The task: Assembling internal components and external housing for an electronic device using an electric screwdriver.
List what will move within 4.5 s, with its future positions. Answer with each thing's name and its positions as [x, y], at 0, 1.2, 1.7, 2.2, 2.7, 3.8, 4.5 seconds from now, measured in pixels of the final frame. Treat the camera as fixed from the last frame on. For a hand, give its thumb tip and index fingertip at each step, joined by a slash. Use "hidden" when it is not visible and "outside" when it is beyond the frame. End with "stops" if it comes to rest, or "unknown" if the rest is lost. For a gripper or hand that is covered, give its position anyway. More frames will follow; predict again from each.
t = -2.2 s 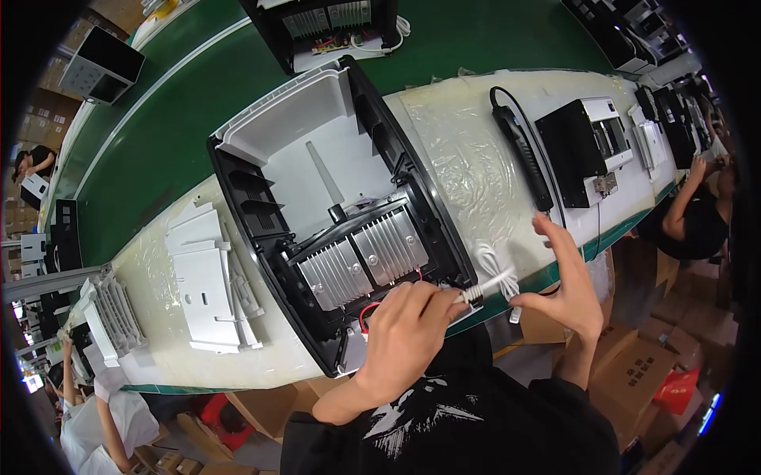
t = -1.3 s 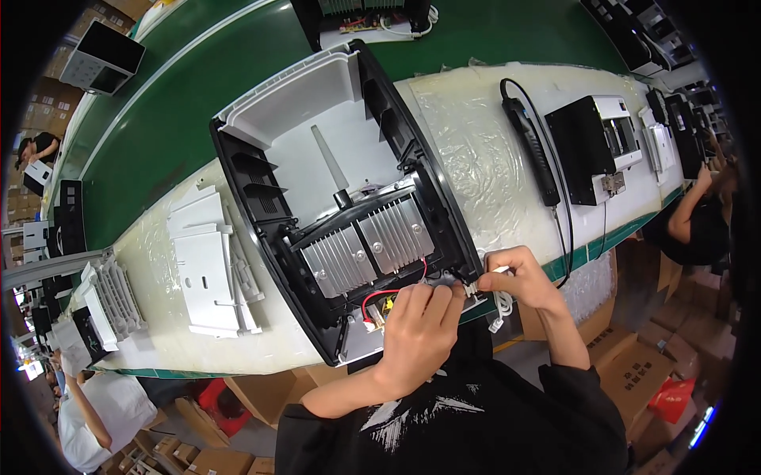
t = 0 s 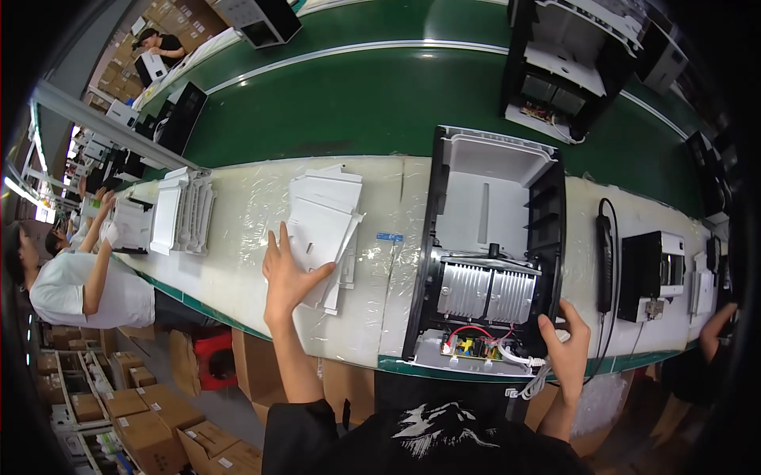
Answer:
black open device housing: [490, 247] [488, 251] [488, 252] [487, 252] [479, 247] [465, 245] [463, 247]
white plastic divider panel: [317, 249] [516, 198] [492, 230] [480, 237] [499, 237] stops
black electric screwdriver: [604, 264] [604, 264] [604, 264] [604, 264] [610, 256] hidden [710, 350]
left hand: [330, 268]/[279, 224] [431, 242]/[424, 197] [432, 247]/[424, 204] [431, 246]/[428, 206] [427, 252]/[419, 210] [414, 322]/[402, 247] [410, 322]/[398, 248]
right hand: [545, 319]/[554, 302] [563, 224]/[564, 201] [544, 243]/[539, 228] [509, 241]/[502, 232] [601, 227]/[607, 214] unknown

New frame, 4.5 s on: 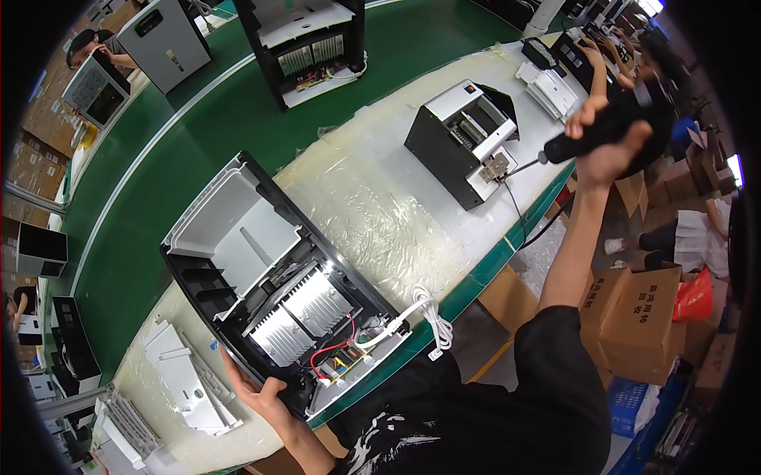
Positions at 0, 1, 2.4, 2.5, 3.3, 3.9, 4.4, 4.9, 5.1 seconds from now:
black electric screwdriver: [601, 131] [621, 341] [493, 384] [493, 385] [488, 360] [668, 223] [631, 167] [553, 60] [571, 90]

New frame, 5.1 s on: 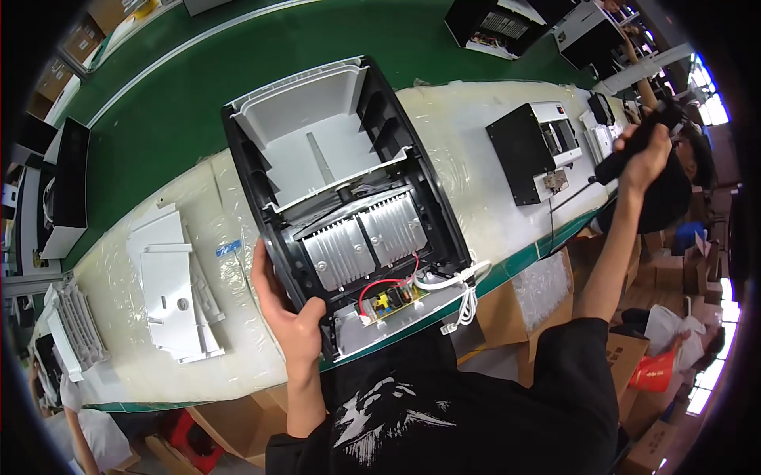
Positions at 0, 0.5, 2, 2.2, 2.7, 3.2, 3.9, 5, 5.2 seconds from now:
black open device housing: [345, 202] [339, 207] [324, 213] [323, 212] [327, 215] [340, 209] [341, 199] [338, 219] [340, 218]
black electric screwdriver: [636, 145] hidden [391, 436] [385, 440] [389, 437] [647, 315] [656, 225] [659, 160] [644, 125]
left hand: [313, 302]/[264, 240] [318, 293]/[268, 232] [319, 290]/[268, 236] [328, 287]/[273, 232] [327, 289]/[273, 232] [316, 301]/[263, 237] [306, 313]/[249, 243] [310, 329]/[261, 266] [315, 327]/[264, 262]

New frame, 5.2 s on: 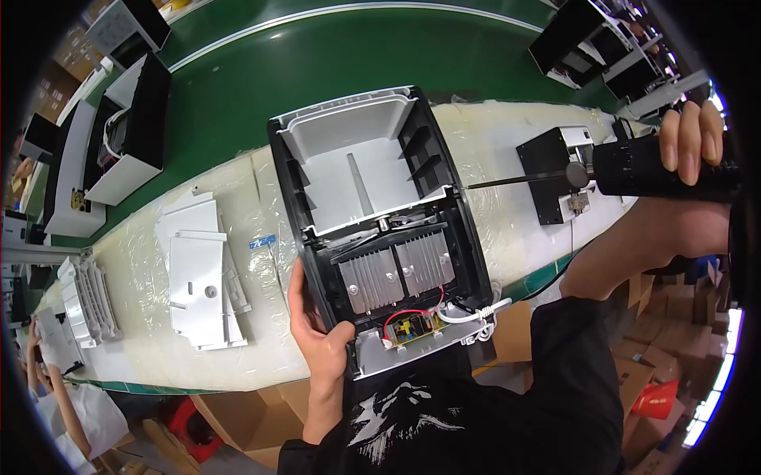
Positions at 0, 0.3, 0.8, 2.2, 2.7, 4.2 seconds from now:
black open device housing: [380, 226] [380, 228] [378, 225] [375, 217] [375, 215] [374, 211]
black electric screwdriver: [666, 166] [635, 134] [588, 140] [537, 123] [529, 98] [635, 118]

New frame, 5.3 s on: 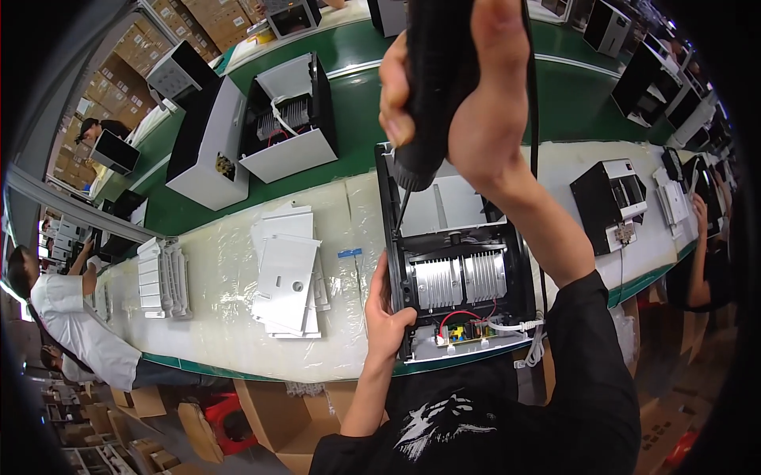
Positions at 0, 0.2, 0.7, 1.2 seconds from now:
black electric screwdriver: [438, 77] [401, 89] [321, 92] [319, 188]
left hand: [408, 313]/[386, 253] [408, 315]/[386, 255] [407, 318]/[382, 261] [407, 322]/[392, 279]
right hand: [618, 82]/outside [478, 11]/[378, 40] [333, 153]/[313, 118] [333, 245]/[327, 145]

